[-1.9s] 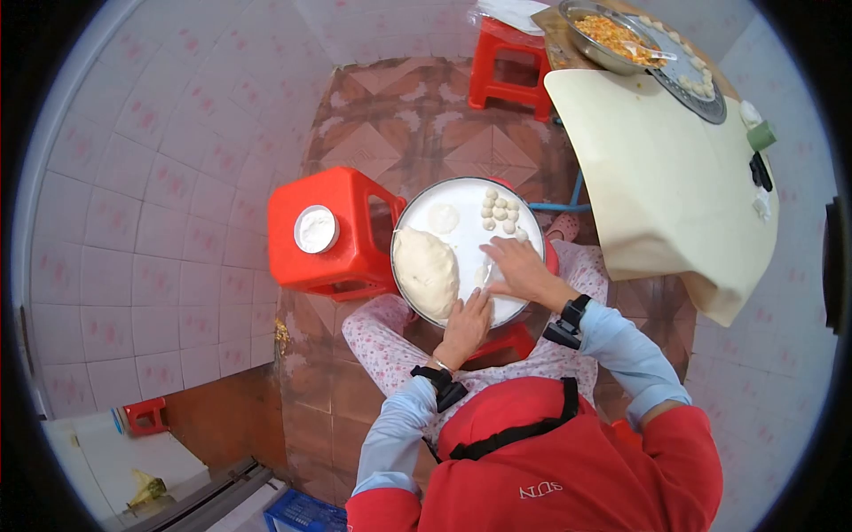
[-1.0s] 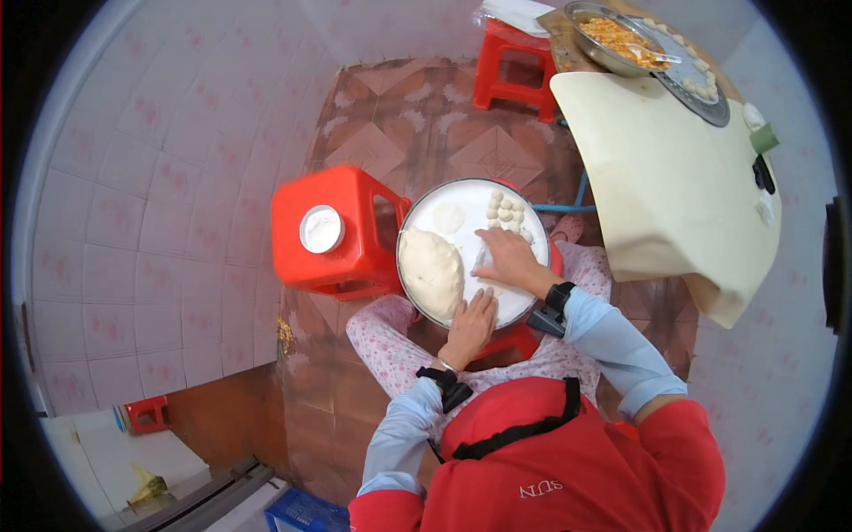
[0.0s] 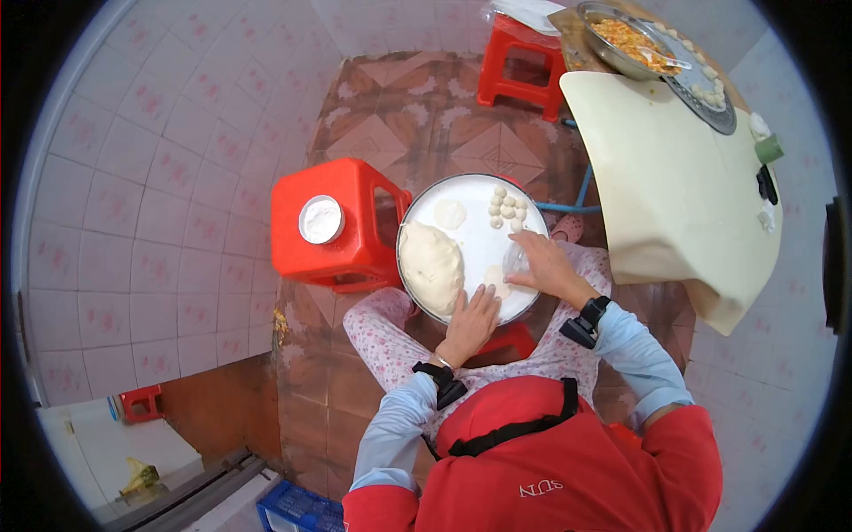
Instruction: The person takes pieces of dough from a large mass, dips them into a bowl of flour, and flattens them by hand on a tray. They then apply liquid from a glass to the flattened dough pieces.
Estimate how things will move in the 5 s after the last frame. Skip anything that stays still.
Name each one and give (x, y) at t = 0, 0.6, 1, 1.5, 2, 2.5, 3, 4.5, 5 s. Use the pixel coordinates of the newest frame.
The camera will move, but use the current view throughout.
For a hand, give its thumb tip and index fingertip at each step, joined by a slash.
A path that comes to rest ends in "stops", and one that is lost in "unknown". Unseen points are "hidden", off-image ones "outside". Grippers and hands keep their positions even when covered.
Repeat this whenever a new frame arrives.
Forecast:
plastic-wrapped drinking glass: (518, 265) (529, 254) (545, 254) (548, 256) (547, 256) (545, 256) (543, 256) (515, 247) (479, 272)
left hand: (496, 320)/(498, 298) (492, 315)/(495, 295) (485, 302)/(488, 286) (495, 306)/(501, 289) (497, 299)/(495, 282) (520, 288)/(517, 268) (500, 315)/(496, 291) (502, 324)/(500, 299) (503, 324)/(500, 300)
right hand: (511, 277)/(515, 233) (507, 247)/(526, 211) (528, 251)/(548, 218) (535, 255)/(553, 222) unknown

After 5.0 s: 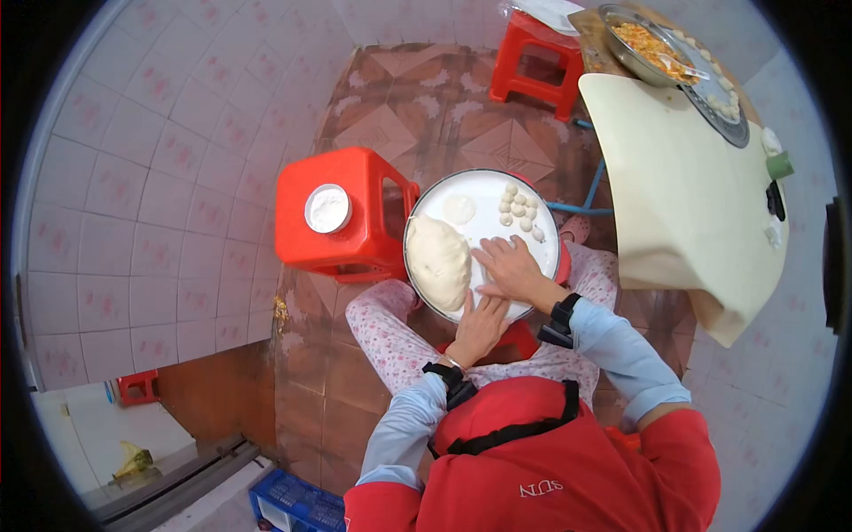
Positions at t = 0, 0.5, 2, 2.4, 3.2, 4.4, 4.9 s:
plastic-wrapped drinking glass: (487, 270) (518, 254) (547, 253) (514, 267) (548, 250) (548, 253) (504, 279)
left hand: (508, 323)/(506, 299) (512, 324)/(510, 300) (503, 316)/(506, 295) (508, 310)/(503, 285) (504, 311)/(503, 291) (493, 303)/(495, 283) (497, 320)/(497, 300)
right hand: (483, 292)/(472, 252) (502, 266)/(518, 221) (530, 247)/(553, 221) (501, 279)/(512, 236) (532, 243)/(554, 218) (531, 248)/(551, 226) (489, 291)/(503, 252)

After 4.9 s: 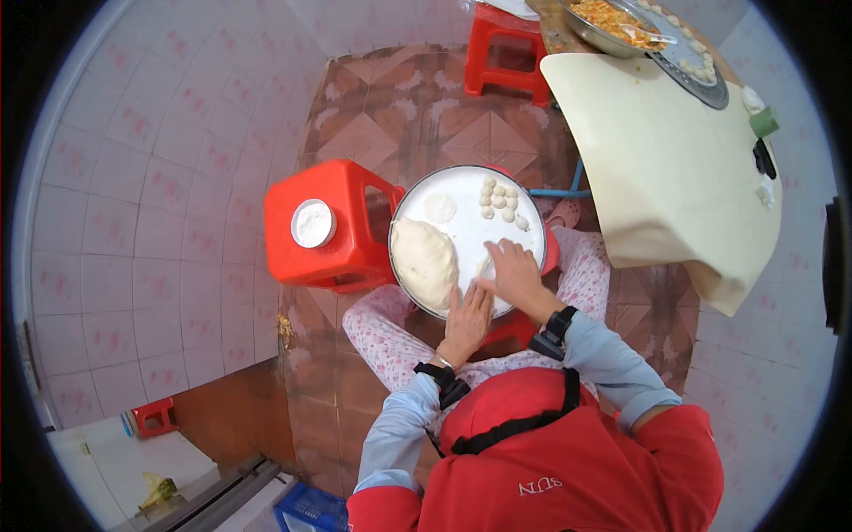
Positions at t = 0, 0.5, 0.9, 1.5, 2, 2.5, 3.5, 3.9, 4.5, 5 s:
plastic-wrapped drinking glass: (490, 273) (527, 234) (521, 245) (490, 245) (534, 242) (532, 245) (506, 257) (497, 256) stops
flat round dough wrapper: (482, 270) (491, 273) (486, 266) (484, 272) (493, 272) (493, 271) (436, 206) stops
left hand: (490, 314)/(487, 294) (490, 313)/(485, 291) (499, 300)/(489, 275) (492, 312)/(488, 286) (479, 271)/(481, 261) (483, 257)/(480, 254) (421, 192)/(420, 186) (310, 217)/(308, 214) (312, 224)/(311, 224) (429, 203)/(429, 195)
right hand: (477, 286)/(486, 246) (508, 229)/(532, 199) (503, 245)/(525, 210) (474, 257)/(492, 215) (520, 238)/(544, 208) (522, 247)/(543, 213) (495, 279)/(506, 229) (486, 274)/(496, 228) stops

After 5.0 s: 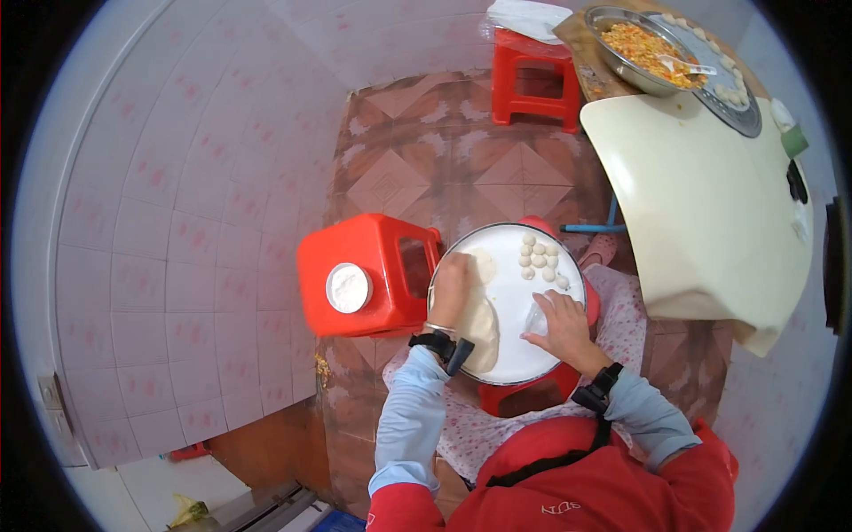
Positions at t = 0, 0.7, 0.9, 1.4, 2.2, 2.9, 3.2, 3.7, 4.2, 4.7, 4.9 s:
plastic-wrapped drinking glass: (538, 321) (539, 320) (539, 321) (540, 319) (546, 325) (570, 311) (566, 313) (521, 330) (519, 331) (569, 313) (566, 315)
small piece of dough: (527, 273) (527, 273) (527, 273) (527, 273) (528, 265) (528, 321) stops
left hand: (467, 266)/(467, 256) (511, 298)/(502, 273) (492, 285)/(481, 260) (490, 292)/(476, 271) (528, 279)/(526, 265) (525, 327)/(523, 320) (528, 330)/(525, 318) (490, 353)/(487, 343) (483, 346)/(480, 336) (521, 324)/(520, 319) (522, 317)/(516, 312)
right hand: (527, 338)/(537, 296) (527, 338)/(537, 295) (527, 338)/(538, 295) (528, 338)/(538, 295) (534, 342)/(546, 300) (559, 325)/(584, 279) (555, 326)/(579, 279) (513, 349)/(513, 306) (516, 347)/(511, 307) (557, 317)/(577, 276) (555, 321)/(577, 277)

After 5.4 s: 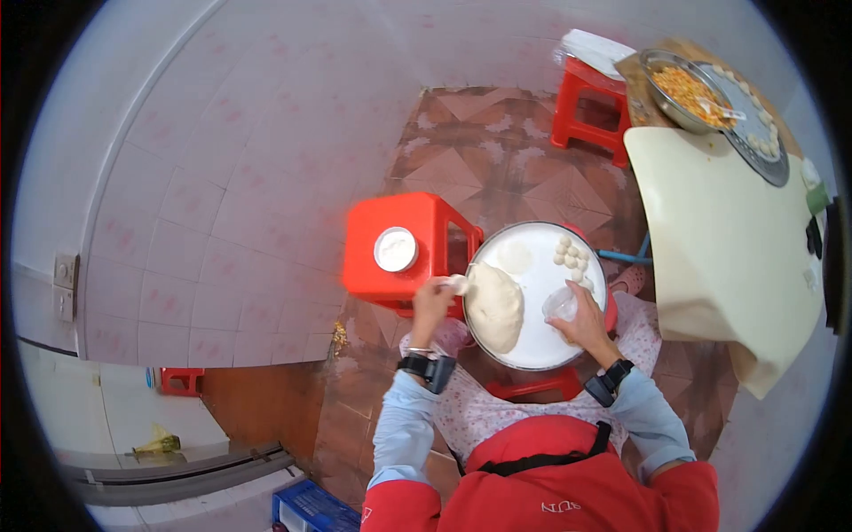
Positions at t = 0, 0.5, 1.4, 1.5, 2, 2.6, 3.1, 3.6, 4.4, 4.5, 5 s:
plastic-wrapped drinking glass: (560, 310) (557, 306) (556, 305) (556, 305) (555, 304) (570, 303) (589, 310) (550, 313) (548, 328) (546, 318) (557, 317)
small piece of dough: (458, 285) (398, 257) (397, 256) (397, 255) (393, 250) (475, 272) (550, 315) hidden hidden hidden hidden
left hand: (451, 286)/(450, 280) (400, 256)/(394, 249) (393, 254)/(394, 252) (394, 253)/(395, 250) (393, 256)/(387, 252) (465, 273)/(463, 267) (532, 318)/(532, 310) (542, 309)/(541, 288) (547, 335)/(538, 311) (545, 324)/(538, 301) (546, 326)/(533, 300)

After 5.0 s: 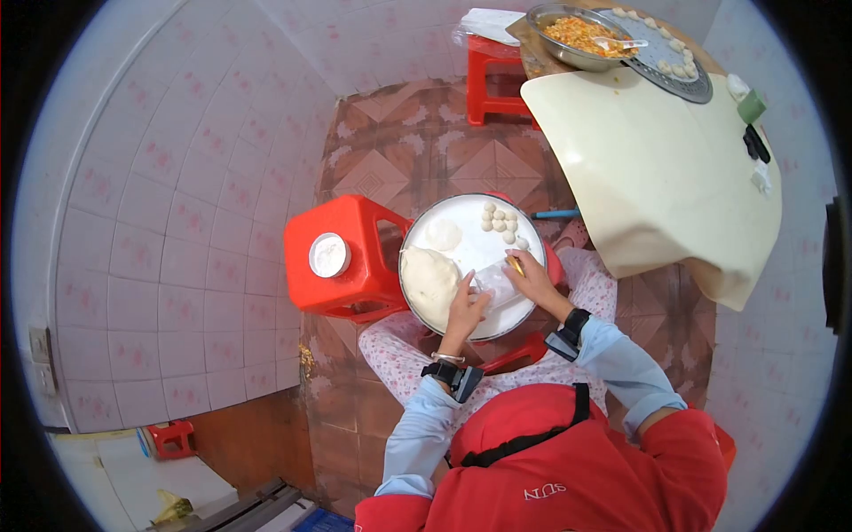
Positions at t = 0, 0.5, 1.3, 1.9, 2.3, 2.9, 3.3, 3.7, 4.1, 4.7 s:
plastic-wrapped drinking glass: (498, 282) (505, 264) (528, 249) (511, 260) (490, 275) (489, 270) (491, 271) (520, 250) (509, 254) (522, 254)
left hand: (489, 293)/(471, 272) (477, 263)/(477, 249) (491, 284)/(484, 280) (470, 285)/(469, 273) (486, 277)/(477, 257) (487, 273)/(477, 256) (486, 265)/(477, 252) (467, 278)/(467, 270) (483, 280)/(481, 271) (484, 285)/(479, 281)
right hand: (501, 275)/(507, 253) (515, 245)/(522, 241) (523, 264)/(539, 220) (512, 286)/(518, 235) (488, 291)/(486, 254) (487, 287)/(485, 253) (494, 292)/(485, 251) (512, 264)/(526, 222) (502, 274)/(518, 226) (513, 270)/(533, 226)

